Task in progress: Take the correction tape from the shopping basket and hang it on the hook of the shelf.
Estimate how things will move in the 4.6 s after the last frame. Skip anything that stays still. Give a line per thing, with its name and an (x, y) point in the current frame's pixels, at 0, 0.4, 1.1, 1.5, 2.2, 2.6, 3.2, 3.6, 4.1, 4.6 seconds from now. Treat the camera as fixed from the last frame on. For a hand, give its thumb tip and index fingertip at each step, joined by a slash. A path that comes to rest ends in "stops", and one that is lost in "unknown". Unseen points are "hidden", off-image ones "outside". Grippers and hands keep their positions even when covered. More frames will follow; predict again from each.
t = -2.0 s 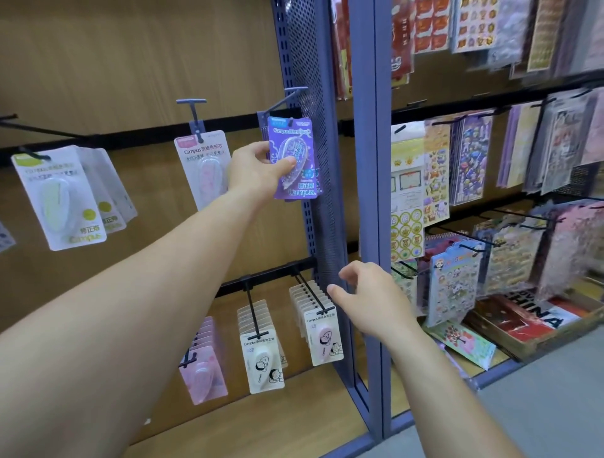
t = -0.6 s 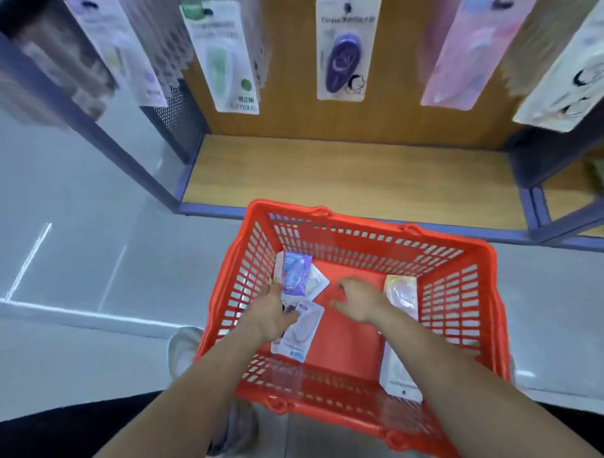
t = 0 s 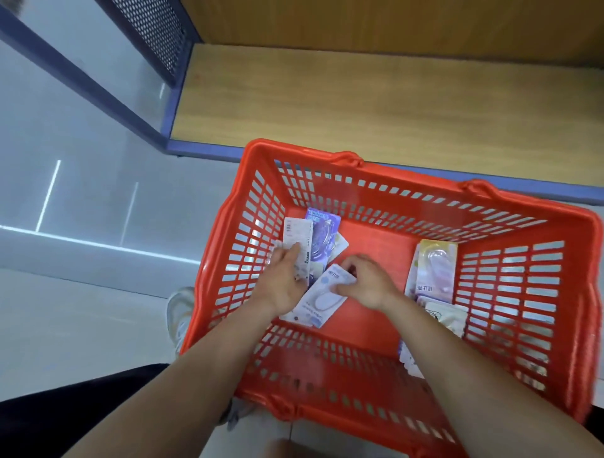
white cartoon pack with dark purple correction tape: hidden (307, 313) (307, 313) (313, 298) (334, 273) (342, 267) (342, 274) (341, 269) (339, 279) (345, 281)
white and blue correction tape pack: (323, 297) (353, 275) (374, 269) (372, 262) (373, 256) (370, 256) (363, 263) (353, 299) (358, 273) (331, 299)
white and blue correction tape pack: hidden hidden (349, 285) (349, 282) (359, 273) (343, 307) hidden hidden hidden hidden
white and yellow-green correction tape pack: (297, 246) (319, 256) (269, 260) stops
left hand: (301, 278)/(294, 245) (311, 282)/(317, 266) (334, 295)/(338, 283) (310, 296)/(293, 267) (322, 268)/(327, 261) (338, 272)/(331, 255) (343, 292)/(339, 267) (332, 278)/(325, 250) (330, 280)/(327, 247) (333, 278)/(333, 240)
right hand: (331, 290)/(342, 276) (355, 276)/(366, 257) (350, 280)/(364, 263) (353, 277)/(373, 259) (353, 267)/(363, 249) (345, 266)/(347, 253) (345, 267)/(359, 225) (358, 295)/(354, 266) (351, 285)/(348, 262) (335, 290)/(338, 275)

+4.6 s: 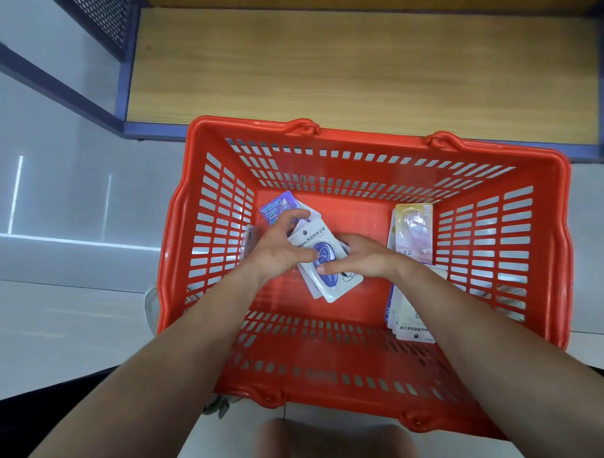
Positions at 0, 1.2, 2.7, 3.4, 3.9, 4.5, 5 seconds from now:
purple correction tape pack: (282, 212) (314, 241) hidden hidden hidden hidden hidden
white cartoon pack with dark purple correction tape: (325, 260) (359, 237) hidden hidden hidden hidden hidden
white and blue correction tape pack: (311, 280) (348, 211) hidden hidden hidden hidden hidden
left hand: (314, 258)/(311, 219) (311, 258)/(293, 227) unknown
right hand: (316, 270)/(319, 254) (343, 239)/(355, 223) unknown

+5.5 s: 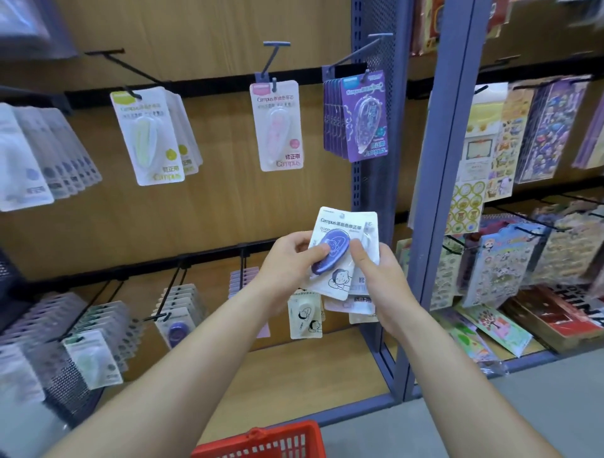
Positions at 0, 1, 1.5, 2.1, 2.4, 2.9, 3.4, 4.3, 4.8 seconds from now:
white cartoon pack with dark purple correction tape: (332, 252) (165, 374) (177, 347) (185, 340) (191, 337) stops
white and blue correction tape pack: (355, 304) (194, 405) (196, 393) (193, 403) (182, 404) (103, 400) (70, 311) (52, 237) outside
white and blue correction tape pack: (364, 241) (193, 354) (197, 348) (194, 355) (178, 356) (66, 376) outside outside outside
left hand: (327, 245)/(330, 239) (136, 380)/(137, 372) (148, 353)/(149, 344) (158, 342)/(150, 346) (150, 342)/(157, 349) (58, 391)/(64, 385) outside outside outside
right hand: (349, 239)/(349, 240) (186, 354)/(194, 345) (190, 349)/(198, 339) (190, 356)/(195, 343) (171, 356)/(184, 346) (106, 375)/(103, 362) (80, 286)/(81, 282) (60, 209)/(66, 215) outside

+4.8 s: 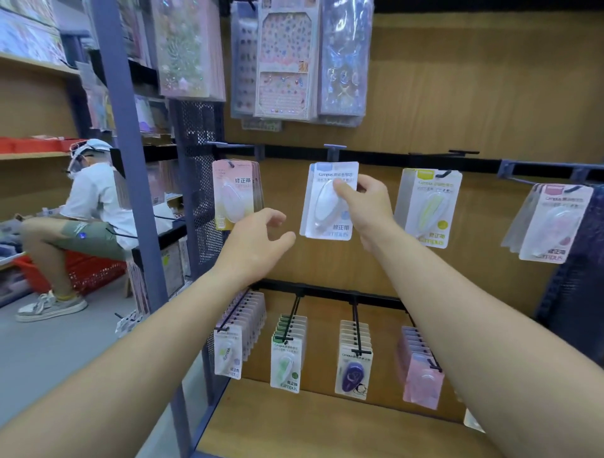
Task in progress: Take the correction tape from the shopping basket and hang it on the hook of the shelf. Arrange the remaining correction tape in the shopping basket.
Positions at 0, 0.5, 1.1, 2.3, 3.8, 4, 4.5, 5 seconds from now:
left hand: (292, 231)/(284, 216) (280, 238)/(277, 224) (290, 329)/(286, 312) outside outside outside outside outside
right hand: (339, 180)/(334, 181) (332, 179)/(336, 183) (343, 307)/(357, 301) outside outside outside outside outside

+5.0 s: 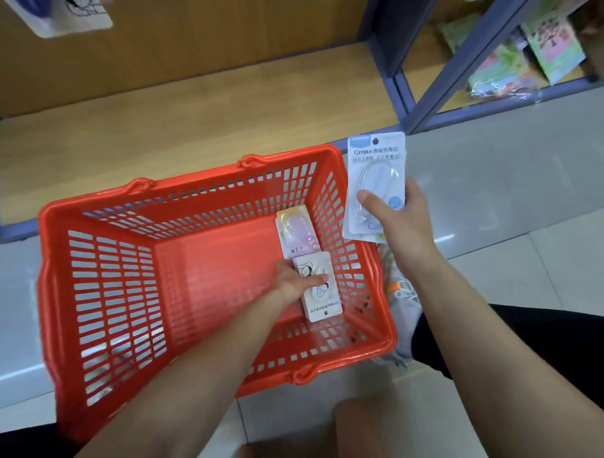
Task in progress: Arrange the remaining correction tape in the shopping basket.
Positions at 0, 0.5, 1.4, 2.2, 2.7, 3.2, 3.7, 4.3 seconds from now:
white and blue correction tape pack: (376, 185) (348, 176) (264, 257) (199, 244) (168, 316) (162, 233) (128, 213) (109, 183)
white and yellow-green correction tape pack: hidden hidden hidden (243, 311) (244, 424) (193, 331) (98, 289) (86, 252)
cream cartoon correction tape packs: (318, 285) (286, 285) (198, 282) (144, 339) outside (36, 255) outside outside
left hand: (331, 280)/(303, 271) (299, 287)/(290, 272) (202, 281)/(196, 273) (168, 334)/(175, 300) (68, 440)/(85, 326) (62, 241)/(7, 207) (58, 211)/(35, 179) (32, 221)/(17, 185)
right hand: (359, 195)/(371, 182) (329, 193)/(351, 180) (251, 267)/(264, 252) (191, 267)/(184, 257) (127, 377)/(124, 296) (124, 250)/(133, 198) (95, 243)/(126, 223) (90, 211)/(112, 191)

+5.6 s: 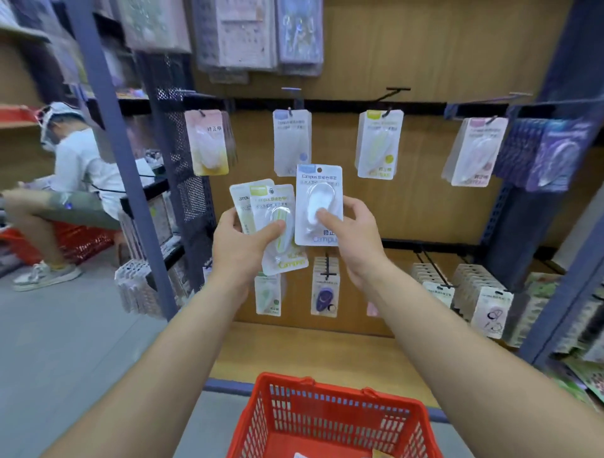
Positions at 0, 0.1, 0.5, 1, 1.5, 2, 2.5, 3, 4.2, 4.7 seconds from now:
white and blue correction tape pack: (319, 205) (307, 181) (291, 134) (292, 136) (291, 138) (289, 137) (288, 142) (291, 135) stops
white and yellow-green correction tape pack: (279, 229) (265, 214) (250, 176) (248, 178) (238, 181) (238, 183) (240, 185) (289, 184) (385, 139) (384, 142)
white and yellow-green correction tape pack: hidden hidden (230, 146) (229, 149) (214, 158) hidden hidden hidden (369, 139) (366, 142)
cream cartoon correction tape packs: (245, 208) (230, 193) (220, 160) (220, 162) (209, 163) (211, 164) (213, 168) (259, 171) (317, 179) (321, 203)
left hand: (283, 225)/(261, 210) (268, 210)/(248, 196) (255, 176)/(238, 160) (255, 177)/(238, 164) (246, 181)/(231, 167) (245, 181)/(228, 167) (247, 182)/(229, 168) (292, 182)/(280, 173) (322, 174)/(318, 164) (330, 199)/(315, 187)
right hand: (317, 212)/(329, 201) (306, 185)/(318, 173) (293, 136)/(298, 129) (296, 139)/(301, 134) (297, 140)/(305, 133) (293, 138)/(304, 132) (290, 148)/(301, 148) (294, 191)/(304, 183) (388, 142)/(388, 141) (346, 196)/(339, 204)

